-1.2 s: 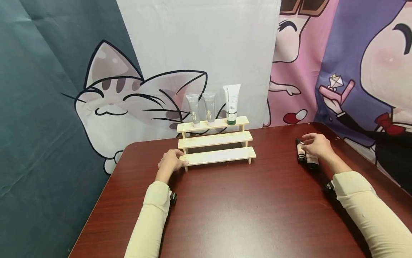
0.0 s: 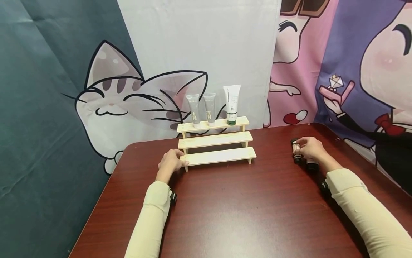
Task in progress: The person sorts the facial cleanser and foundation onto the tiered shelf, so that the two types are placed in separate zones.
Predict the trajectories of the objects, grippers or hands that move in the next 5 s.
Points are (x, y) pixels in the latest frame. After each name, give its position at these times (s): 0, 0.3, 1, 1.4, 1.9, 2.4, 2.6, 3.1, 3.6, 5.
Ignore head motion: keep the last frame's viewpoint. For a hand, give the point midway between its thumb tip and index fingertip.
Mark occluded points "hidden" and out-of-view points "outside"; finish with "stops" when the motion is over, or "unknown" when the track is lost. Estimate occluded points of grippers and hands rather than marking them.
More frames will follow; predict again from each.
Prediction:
slim black and beige foundation tube: (297, 151) (295, 150) (292, 149) (290, 146) (287, 146) (283, 144) (281, 143) (276, 141) (274, 139) (265, 133)
right hand: (296, 149) (292, 148) (290, 148) (288, 145) (284, 143) (281, 141) (279, 140) (275, 138) (273, 136) (263, 132)

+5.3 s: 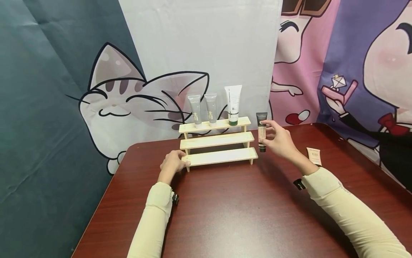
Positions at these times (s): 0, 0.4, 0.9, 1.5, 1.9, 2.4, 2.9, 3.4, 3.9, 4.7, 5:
slim black and beige foundation tube: (262, 132) (259, 132) (249, 133) (241, 133) (235, 134) (224, 135) (220, 134) (215, 133) (211, 132) (206, 130) (205, 130)
right hand: (261, 132) (257, 132) (248, 133) (240, 133) (234, 134) (224, 135) (220, 134) (216, 134) (211, 133) (206, 131) (206, 131)

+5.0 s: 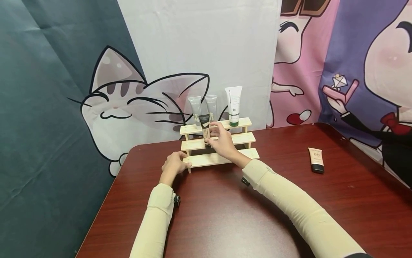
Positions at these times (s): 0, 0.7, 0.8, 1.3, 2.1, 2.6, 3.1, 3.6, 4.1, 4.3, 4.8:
right hand: (207, 132) (205, 131) (205, 131) (206, 134) (221, 136) (228, 138) (237, 139) (252, 139) (262, 141) (267, 143) (280, 145)

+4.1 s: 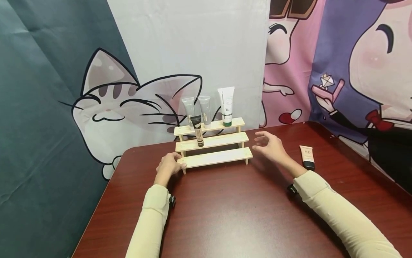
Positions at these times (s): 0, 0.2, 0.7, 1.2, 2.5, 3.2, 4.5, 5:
beige BB cream tube with black cap: (308, 158) (308, 158) (308, 158) (308, 158) hidden (297, 156) (276, 142) (269, 141)
right hand: (255, 140) (259, 142) (272, 144) (286, 147) unknown

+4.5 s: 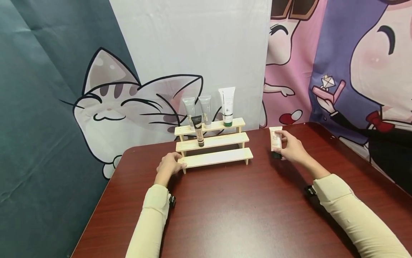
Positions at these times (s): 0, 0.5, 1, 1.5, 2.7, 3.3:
beige BB cream tube with black cap: (276, 142) (270, 141) (264, 138) (258, 137) (244, 134) (236, 132)
right hand: (275, 141) (269, 139) (264, 137) (259, 136) (245, 133) (237, 131)

